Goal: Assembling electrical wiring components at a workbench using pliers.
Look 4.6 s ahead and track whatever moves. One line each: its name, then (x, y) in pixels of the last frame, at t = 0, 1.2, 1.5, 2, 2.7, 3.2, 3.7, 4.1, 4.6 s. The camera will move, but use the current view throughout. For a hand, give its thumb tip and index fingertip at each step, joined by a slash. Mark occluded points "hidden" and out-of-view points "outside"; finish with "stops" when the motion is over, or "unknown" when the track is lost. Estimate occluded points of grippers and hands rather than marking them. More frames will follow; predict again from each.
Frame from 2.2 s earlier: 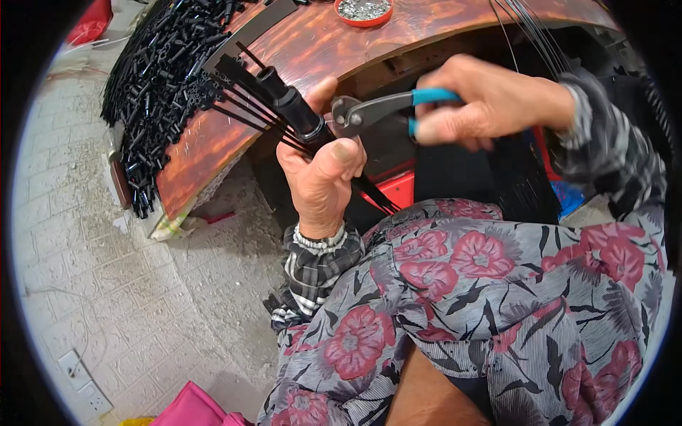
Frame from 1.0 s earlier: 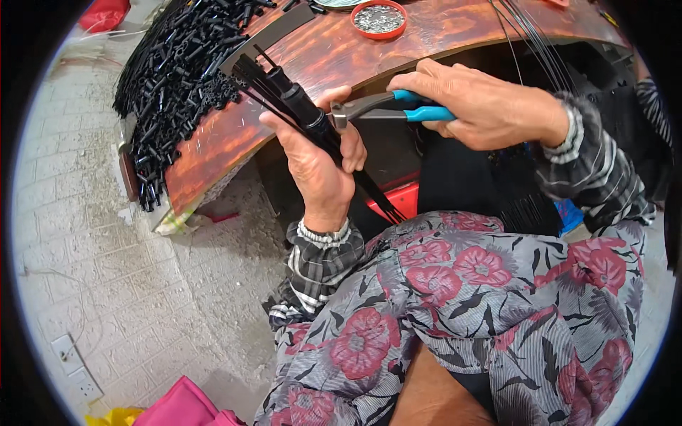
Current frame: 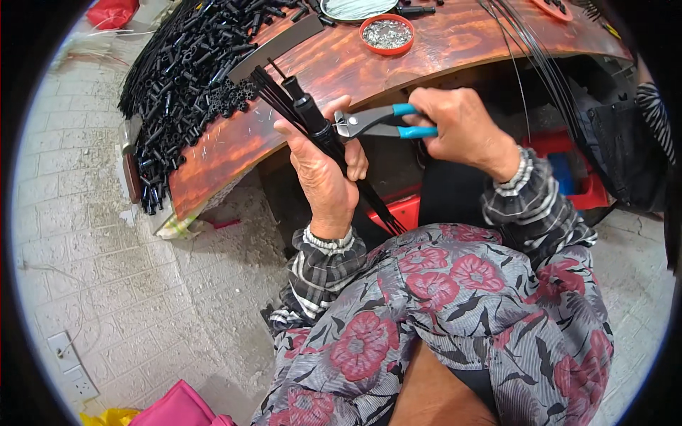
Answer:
blue-handled pliers: (392, 120) outside (392, 15) (393, 63) (393, 63) (396, 64) (390, 69) (362, 62) (376, 119)
bundle of thin black rods: (332, 145) (324, 138) (325, 148) (344, 168) (338, 157) (339, 154) (337, 156) (329, 156) (322, 157)
tiny metal sleeve: hidden hidden (360, 58) (336, 113) (331, 116) (333, 115) (330, 119) (325, 127) (318, 130)
left hand: (279, 141)/(357, 114) (274, 129)/(341, 110) (277, 134)/(341, 109) (351, 129)/(344, 109) (287, 138)/(341, 109) (284, 136)/(344, 108) (283, 134)/(344, 106) (268, 139)/(340, 99) (265, 143)/(348, 113)
right hand: (425, 128)/(429, 120) (400, 35)/(400, 28) (378, 58)/(376, 46) (365, 109)/(361, 91) (348, 121)/(352, 101) (349, 118)/(353, 99) (350, 128)/(350, 116) (349, 129)/(353, 125) (426, 125)/(412, 104)

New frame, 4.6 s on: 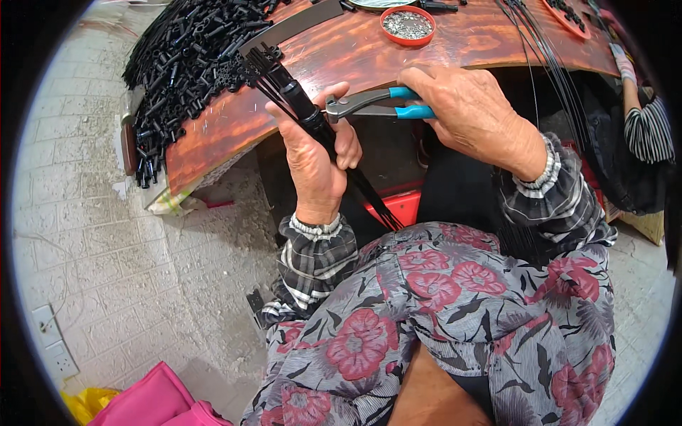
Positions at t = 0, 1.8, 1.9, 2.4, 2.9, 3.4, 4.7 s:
blue-handled pliers: (388, 102) (384, 106) (373, 88) (353, 60) stops
bundle of thin black rods: (328, 141) (327, 143) (322, 142) (281, 178) (437, 161) (331, 160) (341, 140)
left hand: (269, 123)/(356, 97) (267, 118)/(353, 97) (259, 121)/(339, 85) (180, 143)/(192, 114) (304, 184)/(360, 167) (299, 129)/(289, 90) (260, 69)/(341, 89)
right hand: (435, 114)/(423, 91) (427, 107)/(431, 98) (418, 94)/(423, 84) (364, 188)/(371, 180) (384, 184)/(371, 169) (369, 223)/(377, 210) (313, 70)/(301, 60)

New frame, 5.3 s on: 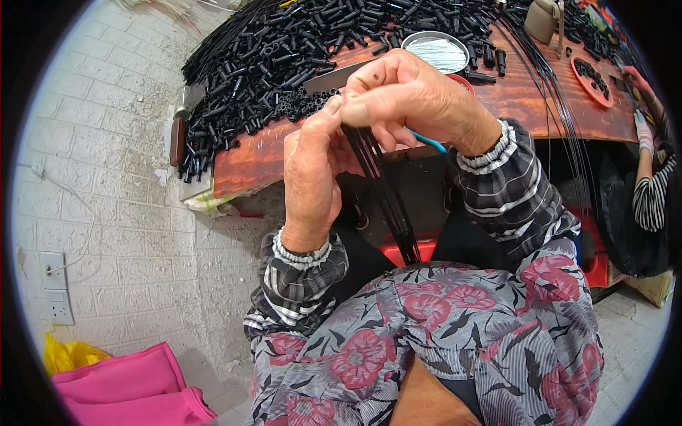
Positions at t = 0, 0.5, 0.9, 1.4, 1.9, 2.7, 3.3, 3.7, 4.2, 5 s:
bundle of thin black rods: (384, 192) (388, 197) (379, 198) (371, 194) (373, 193) (374, 188) (369, 186) (381, 173) (383, 173) (368, 196)
black notched plastic cap: hidden hidden hidden hidden hidden hidden hidden (312, 124) (316, 130) (294, 93)
left hand: (329, 115)/(368, 124) (327, 115)/(340, 119) (317, 120)/(331, 120) (299, 129)/(313, 130) (302, 121)/(322, 123) (314, 128)/(320, 125) (336, 120)/(337, 118) (327, 150)/(327, 141) (327, 140)/(318, 132) (283, 98)/(298, 85)
right hand: (360, 130)/(367, 132) (362, 110)/(371, 129) (351, 106)/(353, 134) (352, 105)/(345, 124) (345, 145)/(340, 141) (342, 141)/(336, 139) (351, 131)/(350, 134) (369, 112)/(363, 117) (369, 111)/(365, 115) (335, 144)/(340, 151)

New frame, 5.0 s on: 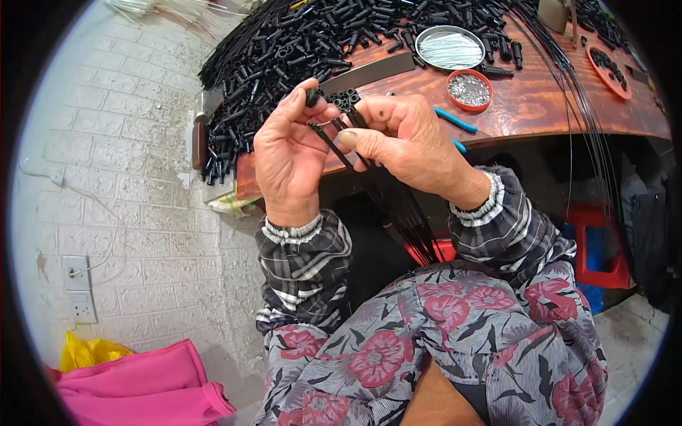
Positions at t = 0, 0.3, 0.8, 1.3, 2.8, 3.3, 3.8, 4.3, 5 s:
black notched plastic cap: (312, 97) (320, 104) (321, 106) (327, 104) (333, 110) (329, 113) (326, 119) (326, 113) (331, 114)
left hand: (301, 102)/(315, 89) (307, 107)/(318, 95) (308, 110)/(319, 95) (325, 120)/(333, 94) (327, 126)/(346, 96) (326, 135)/(327, 107) (320, 135)/(328, 110) (318, 128)/(326, 103) (320, 129)/(330, 103)
right hand: (355, 147)/(361, 153) (351, 137)/(362, 143) (349, 134)/(368, 142) (353, 134)/(367, 139) (355, 134)/(377, 145) (350, 142)/(372, 151) (350, 143)/(371, 151) (348, 143)/(374, 148) (349, 143)/(380, 151)

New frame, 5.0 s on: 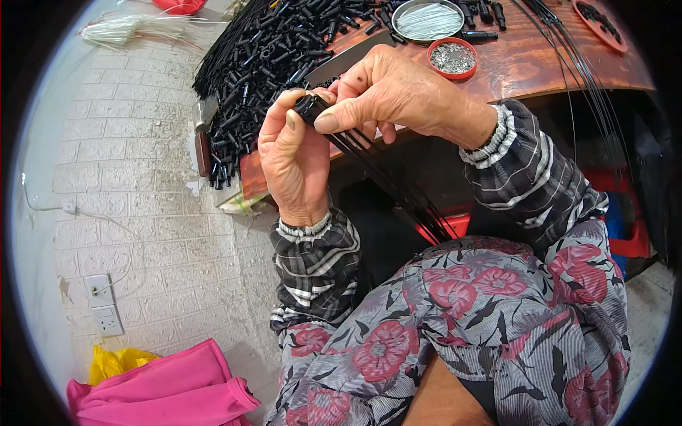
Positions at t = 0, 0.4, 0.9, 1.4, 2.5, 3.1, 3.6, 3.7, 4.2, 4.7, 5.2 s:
bundle of thin black rods: (386, 177) (381, 181) (378, 183) (372, 188) (395, 156) (396, 157) (382, 158) (371, 143) (377, 178) (382, 197) (382, 186)
black notched plastic cap: (308, 108) (305, 117) (299, 116) (293, 121) (342, 63) (349, 65) (315, 72) (302, 79) (334, 160) (338, 157) (334, 142)
left hand: (297, 124)/(304, 97) (290, 137)/(300, 107) (285, 132)/(294, 104) (280, 136)/(283, 111) (352, 82)/(354, 63) (358, 81)/(361, 68) (343, 87)/(356, 68) (335, 91)/(337, 75) (309, 180)/(375, 170) (312, 166)/(366, 164) (316, 151)/(363, 154)
right hand: (326, 133)/(361, 136) (325, 142)/(360, 144) (324, 141)/(359, 143) (316, 145)/(347, 146) (362, 87)/(378, 103) (367, 87)/(381, 105) (365, 121)/(375, 139) (371, 163)/(368, 150) (394, 206)/(392, 191) (369, 170)/(359, 143) (354, 138)/(371, 150)

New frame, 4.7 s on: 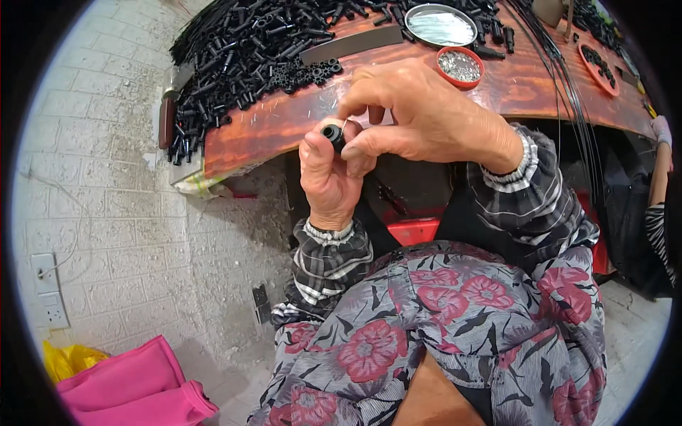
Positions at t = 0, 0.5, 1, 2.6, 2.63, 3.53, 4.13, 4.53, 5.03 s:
blue-handled pliers: (425, 103) (425, 103) (425, 103) (346, 123) (344, 121) (398, 173) (413, 171) (398, 148) (390, 144)
bundle of thin black rods: (373, 183) (370, 173) (367, 210) (342, 191) (341, 192) (346, 207) (355, 191) (338, 181) (345, 187)
black notched plastic cap: (331, 134) (327, 118) (333, 154) (301, 148) (299, 147) (324, 180) (343, 168) (326, 165) (324, 154)
left hand: (303, 139)/(359, 147) (306, 125)/(354, 137) (324, 165)/(363, 170) (268, 145)/(331, 124) (268, 144)/(331, 123) (363, 204)/(338, 134) (382, 188)/(371, 142) (366, 199)/(360, 145) (289, 146)/(363, 135)
right hand: (364, 153)/(359, 123) (355, 116)/(368, 133) (370, 161)/(376, 157) (405, 138)/(356, 107) (404, 136)/(355, 105) (435, 205)/(428, 190) (461, 225)/(433, 205) (440, 170)/(443, 160) (427, 174)/(406, 145)

